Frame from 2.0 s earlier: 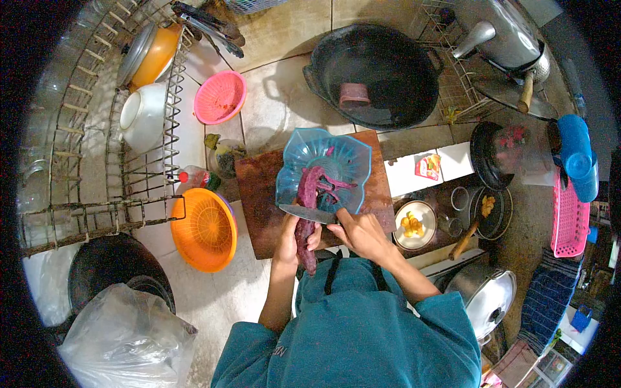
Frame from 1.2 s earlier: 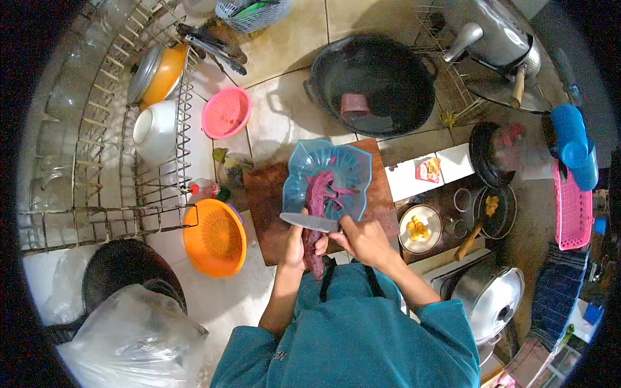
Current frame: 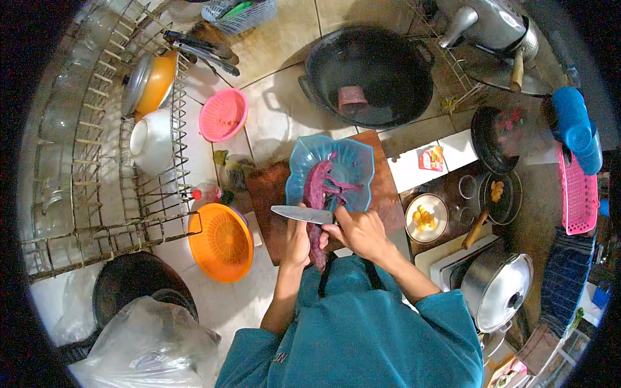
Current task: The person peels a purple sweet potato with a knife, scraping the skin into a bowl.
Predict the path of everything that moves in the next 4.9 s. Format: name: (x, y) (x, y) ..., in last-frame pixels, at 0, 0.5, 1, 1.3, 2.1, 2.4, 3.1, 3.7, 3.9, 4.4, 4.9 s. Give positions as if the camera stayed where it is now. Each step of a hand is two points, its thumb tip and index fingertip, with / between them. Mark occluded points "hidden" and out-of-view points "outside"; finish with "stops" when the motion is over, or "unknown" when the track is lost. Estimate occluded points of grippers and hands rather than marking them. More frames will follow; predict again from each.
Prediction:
purple sweet potato: (314, 214) (311, 219) (303, 220) (304, 213) (298, 213) (299, 212) (301, 212) (305, 213) (306, 215) (307, 215) (300, 216)
kitchen knife: (318, 216) (315, 218) (319, 215) (309, 217) (302, 211) (303, 209) (301, 215) (309, 205) (312, 205) (308, 203) (315, 204)
left hand: (299, 207)/(318, 213) (295, 210)/(320, 217) (284, 207)/(310, 199) (289, 206)/(307, 201) (280, 201)/(308, 214) (286, 202)/(306, 208) (284, 203)/(309, 212) (294, 205)/(314, 215) (293, 204)/(314, 215) (293, 203)/(314, 212) (286, 206)/(307, 209)
right hand: (324, 229)/(344, 221) (321, 230)/(345, 223) (324, 227)/(348, 221) (314, 231)/(340, 224) (306, 224)/(333, 216) (307, 220)/(333, 212) (306, 227)/(333, 217) (312, 219)/(338, 211) (315, 217)/(340, 209) (311, 215)/(335, 207) (321, 216)/(339, 209)

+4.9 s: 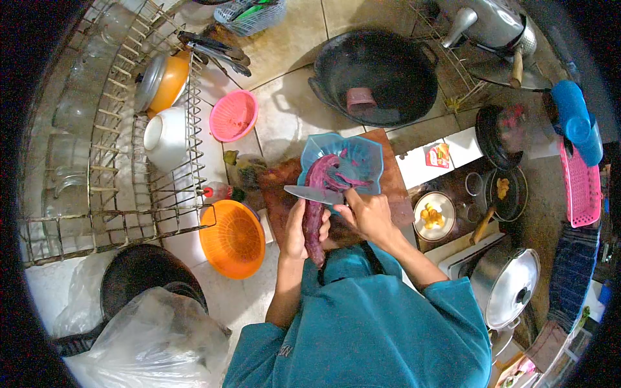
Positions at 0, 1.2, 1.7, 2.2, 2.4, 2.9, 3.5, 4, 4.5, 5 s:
purple sweet potato: (313, 208) (318, 211) (315, 214) (308, 210) (308, 208) (301, 206) (327, 217) (309, 218) (315, 215) (325, 223)
kitchen knife: (328, 197) (328, 187) (336, 179) (338, 185) (339, 185) (343, 171) (341, 188) (341, 207) (333, 221) (334, 227)
left hand: (300, 199)/(321, 201) (309, 201)/(316, 194) (306, 203)/(314, 198) (310, 206)/(312, 193) (312, 208)/(312, 197) (308, 214)/(300, 197) (335, 238)/(327, 212) (315, 225)/(310, 209) (325, 228)/(317, 213) (334, 234)/(327, 221)
right hand: (334, 207)/(351, 201) (329, 202)/(352, 200) (335, 193)/(358, 194) (339, 198)/(360, 197) (339, 198)/(362, 199) (351, 188)/(361, 195) (346, 195)/(344, 197) (352, 220)/(365, 212) (339, 236)/(364, 223) (339, 241)/(363, 227)

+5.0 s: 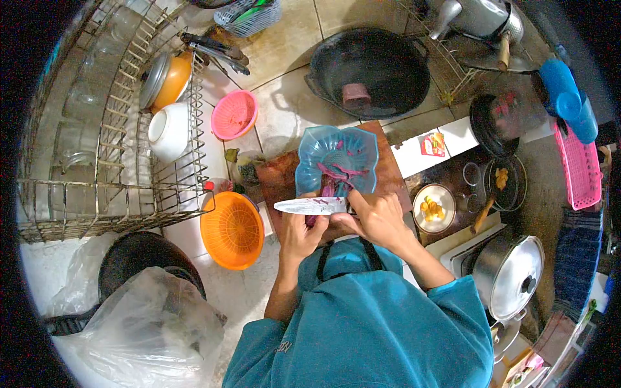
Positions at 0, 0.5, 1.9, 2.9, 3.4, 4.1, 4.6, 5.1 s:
purple sweet potato: (319, 203) (324, 207) (323, 207) (306, 193) (309, 195) (315, 207) (316, 209) (311, 217)
kitchen knife: (328, 206) (330, 205) (346, 185) (320, 188) (322, 184) (332, 193) (333, 196) (345, 185)
left hand: (328, 213)/(321, 202) (336, 219)/(327, 205) (326, 214)/(325, 204) (305, 193)/(304, 180) (315, 195)/(310, 179) (325, 211)/(318, 196) (326, 217)/(319, 199) (315, 230)/(311, 208)
right hand: (332, 219)/(357, 206) (333, 219)/(359, 208) (353, 192)/(370, 196) (321, 201)/(344, 195) (323, 198)/(345, 194) (345, 199)/(359, 200) (336, 206)/(354, 203) (353, 194)/(358, 198)

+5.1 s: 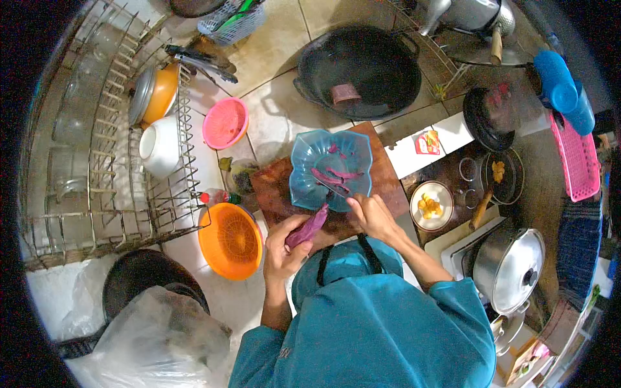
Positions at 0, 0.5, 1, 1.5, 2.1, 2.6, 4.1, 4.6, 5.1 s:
purple sweet potato: (307, 229) (306, 220) (312, 221) (312, 219) (313, 217) (309, 214) (310, 172) (302, 179) (300, 181)
kitchen knife: (340, 191) (329, 206) (329, 203) (329, 199) (343, 177) (350, 163) (359, 165) (352, 172) (334, 188)
left hand: (311, 242)/(306, 219) (317, 224)/(309, 208) (320, 225)/(317, 210) (310, 225)/(317, 210) (320, 225)/(317, 210) (312, 224)/(310, 211) (296, 176)/(297, 162) (311, 186)/(306, 171) (314, 195)/(293, 177)
right hand: (348, 200)/(354, 203) (337, 216)/(350, 216) (335, 215)/(350, 215) (338, 205)/(348, 209) (336, 193)/(337, 188) (337, 189)/(339, 191) (339, 193)/(339, 187) (356, 190)/(360, 186) (345, 201)/(352, 196)

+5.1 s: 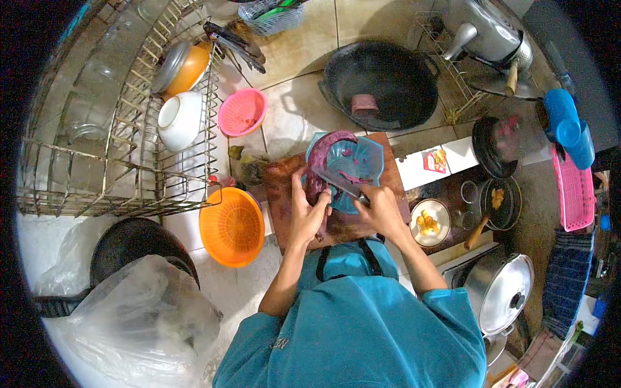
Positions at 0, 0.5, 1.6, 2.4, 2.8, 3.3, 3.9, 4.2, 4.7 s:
purple sweet potato: (317, 175) (328, 185) (337, 197) (334, 200) (334, 201) (336, 203) (325, 197) (328, 197) (331, 200)
kitchen knife: (347, 186) (330, 196) (336, 195) (337, 195) (345, 190) (353, 180) (347, 195) (332, 205) (332, 195)
left hand: (329, 190)/(311, 169) (338, 204)/(328, 184) (346, 213)/(338, 192) (343, 215)/(337, 201) (345, 215)/(337, 207) (345, 217)/(339, 210) (338, 209)/(330, 197) (340, 213)/(327, 191) (343, 215)/(328, 191)
right hand: (356, 201)/(364, 197) (347, 205)/(351, 196) (353, 200)/(357, 196) (352, 199)/(356, 195) (359, 199)/(363, 195) (367, 187)/(370, 183) (352, 204)/(359, 198) (349, 214)/(354, 205) (350, 198)/(355, 195)

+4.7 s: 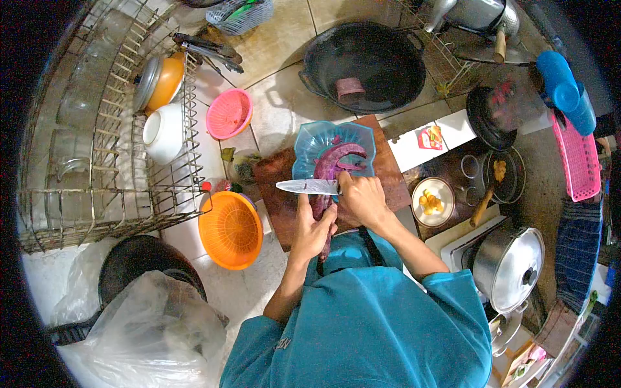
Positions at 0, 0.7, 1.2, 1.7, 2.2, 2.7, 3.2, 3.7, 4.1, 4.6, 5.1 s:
purple sweet potato: (321, 193) (319, 196) (323, 196) (325, 195) (319, 194) (319, 191) (320, 184) (315, 177) (313, 177) (295, 182) (298, 186)
kitchen knife: (322, 187) (334, 178) (328, 175) (330, 173) (338, 170) (334, 169) (354, 145) (358, 141) (360, 137) (349, 160) (346, 162)
left hand: (334, 206)/(317, 183) (332, 210)/(318, 193) (337, 210)/(325, 194) (339, 209)/(325, 194) (335, 206)/(321, 194) (334, 203)/(322, 191) (326, 203)/(310, 180) (319, 200)/(303, 177) (321, 198)/(304, 177) (301, 187)/(299, 180) (297, 183)/(308, 188)
right hand: (341, 188)/(346, 184) (350, 182)/(355, 180) (346, 179)/(351, 177) (348, 183)/(351, 178) (352, 181)/(356, 179) (349, 179)/(354, 173) (336, 154)/(334, 166) (339, 151)/(341, 168) (336, 151)/(339, 164) (348, 172)/(351, 168) (356, 177)/(358, 168)

